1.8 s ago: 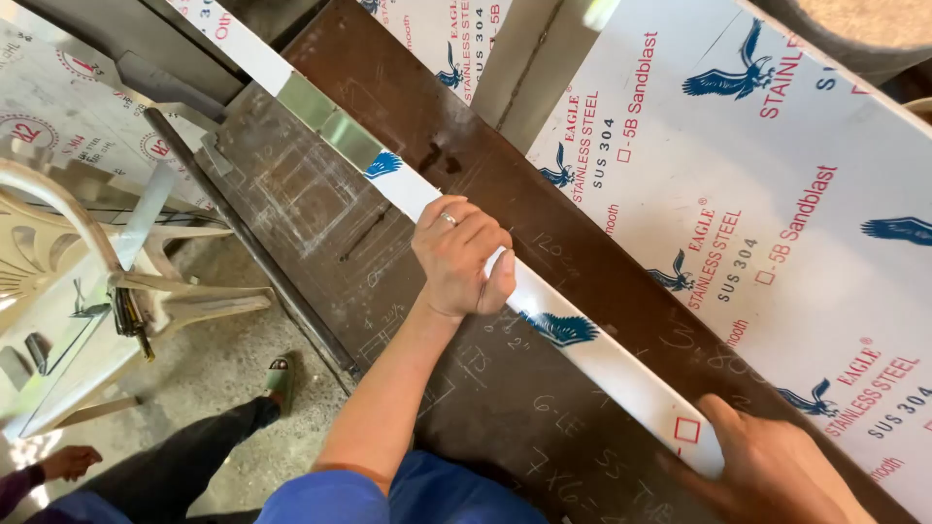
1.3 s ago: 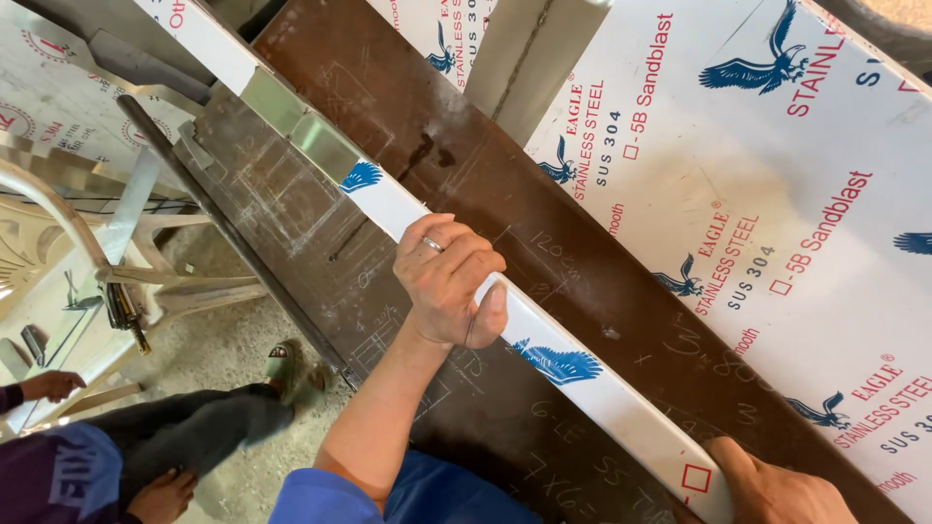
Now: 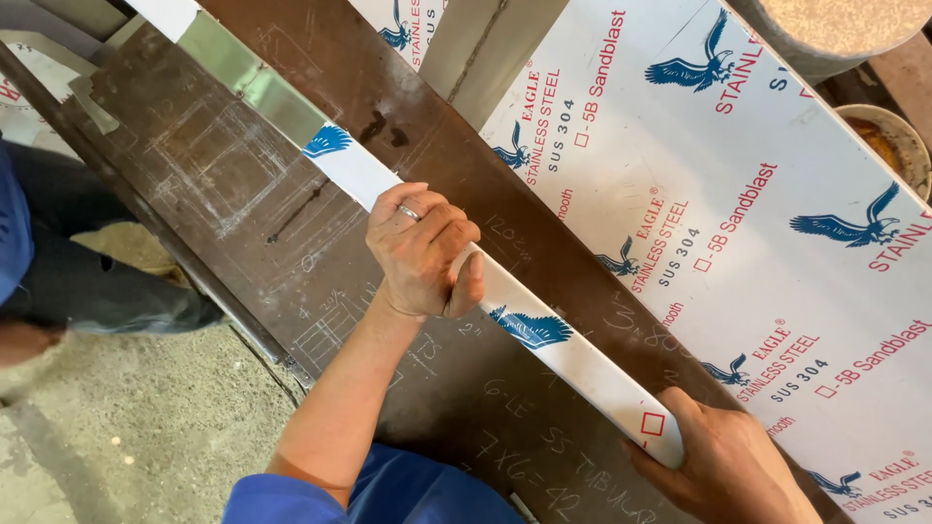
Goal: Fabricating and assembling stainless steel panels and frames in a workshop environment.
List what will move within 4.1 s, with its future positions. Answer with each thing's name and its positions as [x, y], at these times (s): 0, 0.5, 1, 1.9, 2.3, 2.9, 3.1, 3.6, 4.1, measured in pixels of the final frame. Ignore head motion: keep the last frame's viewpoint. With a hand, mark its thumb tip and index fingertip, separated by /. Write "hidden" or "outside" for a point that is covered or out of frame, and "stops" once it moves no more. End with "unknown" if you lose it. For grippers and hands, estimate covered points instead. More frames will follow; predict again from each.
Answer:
long folded stainless steel panel with printed film: [361, 172] [360, 175] [363, 177] [413, 233] [407, 211] [455, 194] [465, 194] [476, 181] [448, 219]
left hand: [478, 250]/[471, 239] [473, 253]/[467, 244] [473, 252]/[464, 243] [488, 249]/[471, 240] [502, 236]/[426, 150] [449, 170]/[350, 83] [443, 168]/[348, 99] [412, 183]/[353, 171] [456, 116]/[342, 74]
right hand: [634, 453]/[664, 430] [633, 456]/[659, 428] [638, 448]/[668, 426] [603, 412]/[661, 384] [572, 344]/[657, 337] [599, 302]/[677, 273] [601, 298]/[678, 272] [601, 292]/[675, 261] [594, 308]/[679, 288]

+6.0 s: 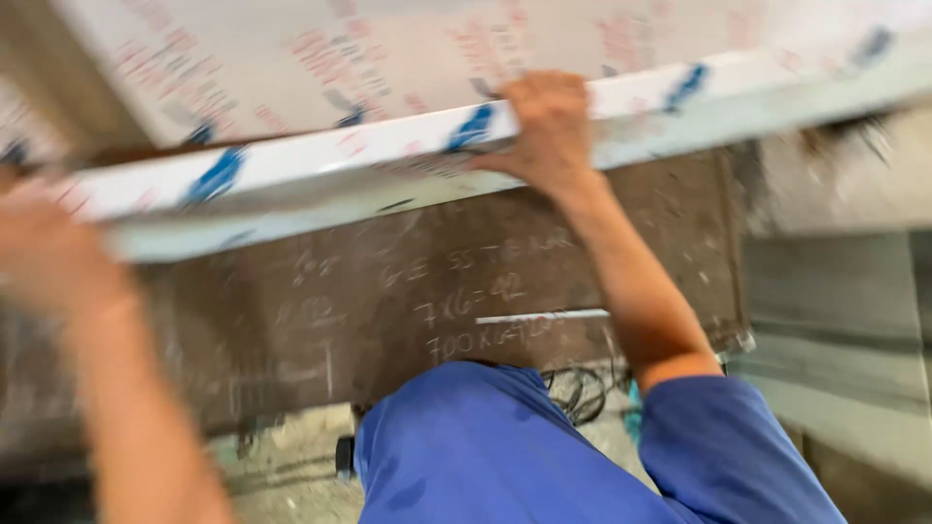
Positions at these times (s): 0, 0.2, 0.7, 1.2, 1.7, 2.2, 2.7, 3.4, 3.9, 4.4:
long folded stainless steel panel with printed film: [291, 182] [158, 229] [396, 169] [437, 171] [449, 193] [486, 258] [504, 299] [189, 407] [206, 414] [270, 367]
right hand: [470, 166]/[499, 97] [482, 159]/[515, 98] [553, 146]/[591, 77] [577, 150]/[616, 85] [646, 174]/[639, 142] [679, 262]/[660, 233] [690, 294]/[672, 266] unknown

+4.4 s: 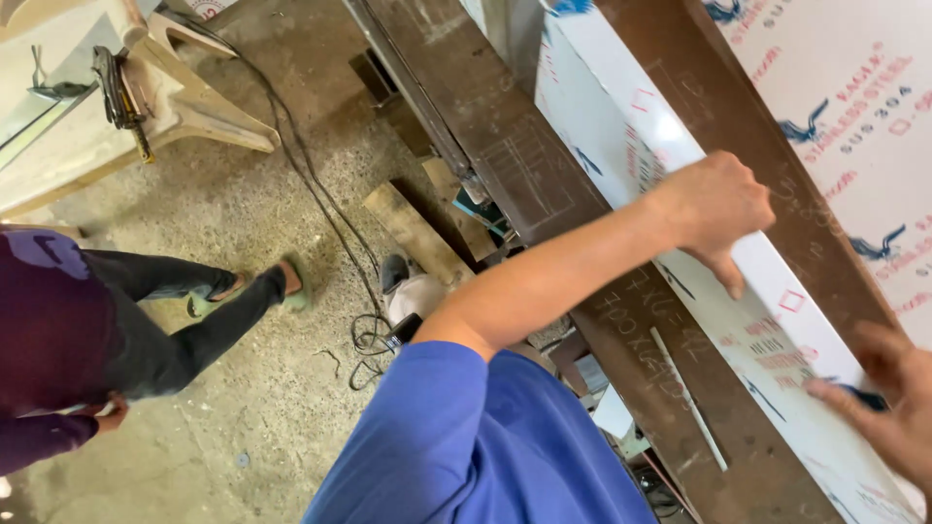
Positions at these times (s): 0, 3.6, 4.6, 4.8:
long folded stainless steel panel with printed film: [648, 160] outside outside outside
left hand: [726, 300]/[713, 221] outside outside outside
right hand: [809, 389]/[855, 342] outside outside outside

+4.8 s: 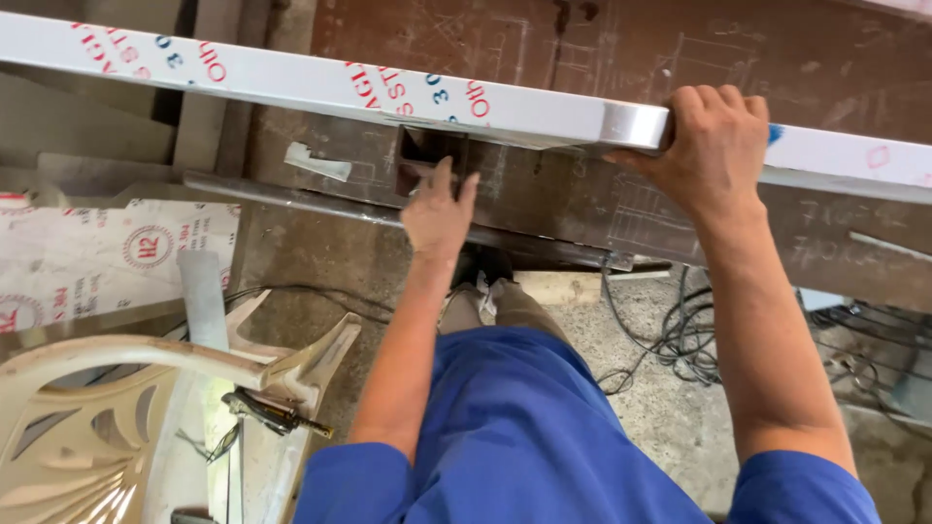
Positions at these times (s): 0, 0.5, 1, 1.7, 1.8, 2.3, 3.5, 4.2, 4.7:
long folded stainless steel panel with printed film: [590, 124] [612, 166] [596, 172] [640, 185] [640, 187] [643, 188] [646, 179] [666, 209] [666, 209]
left hand: [472, 174]/[447, 160] [413, 172]/[359, 109] [375, 158]/[335, 127] [498, 203]/[465, 138] [553, 208]/[526, 149] [661, 191]/[620, 174] [646, 163]/[660, 147] [445, 356]/[448, 352] [371, 440]/[372, 439]
right hand: [616, 157]/[679, 129] [626, 186]/[656, 168] [621, 204]/[654, 176] [770, 255]/[859, 231] [766, 270]/[821, 265] [594, 364]/[608, 363] [617, 347]/[613, 350] [525, 330]/[528, 326] [386, 406]/[390, 393]

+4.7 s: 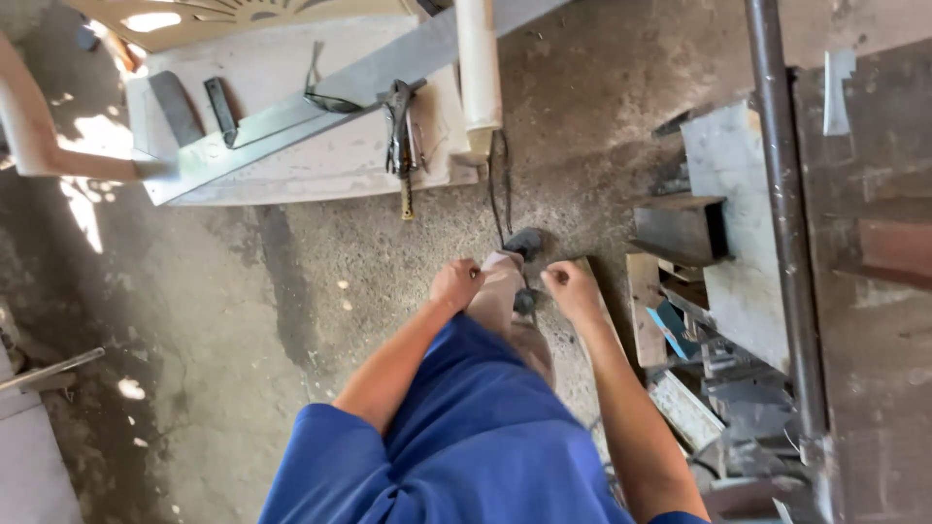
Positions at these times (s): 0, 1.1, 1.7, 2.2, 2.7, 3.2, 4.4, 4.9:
yellow-handled hammer: [405, 182] [410, 181] [397, 172] [749, 407] outside outside outside outside
metal locking pliers: [399, 128] [428, 129] [434, 145] [434, 145] hidden hidden hidden hidden
left hand: [484, 273]/[478, 273] [430, 154]/[410, 147] [384, 120]/[361, 105] [781, 394]/[770, 403] outside outside outside outside
right hand: [544, 276]/[552, 271] [405, 204]/[420, 204] [405, 255]/[414, 259] [677, 392]/[704, 386] outside outside outside outside

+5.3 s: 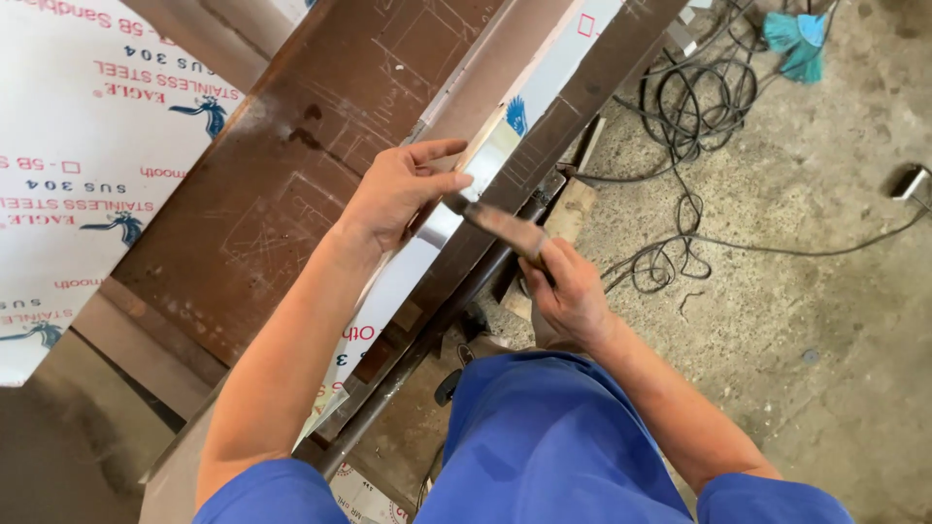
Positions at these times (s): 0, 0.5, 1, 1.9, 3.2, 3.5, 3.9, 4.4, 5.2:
long folded stainless steel panel with printed film: [459, 182] [462, 177] [460, 178] [372, 238] [309, 142] [300, 163] [269, 196] [312, 186] [312, 186]
yellow-handled hammer: [527, 247] [491, 227] [501, 239] [486, 234] stops
left hand: [465, 179]/[465, 147] [463, 183]/[462, 146] [459, 172]/[465, 148] [376, 328]/[361, 277] [365, 271]/[345, 255] [323, 312]/[304, 295] [269, 324]/[257, 323] [297, 300]/[289, 297] [433, 357]/[429, 357]
right hand: [525, 264]/[528, 236] [491, 203]/[499, 187] [491, 223]/[505, 217] [588, 310]/[587, 317] [591, 311]/[588, 314] [589, 307]/[588, 311] [582, 295]/[583, 299] [598, 343]/[596, 347] [583, 344]/[588, 340]

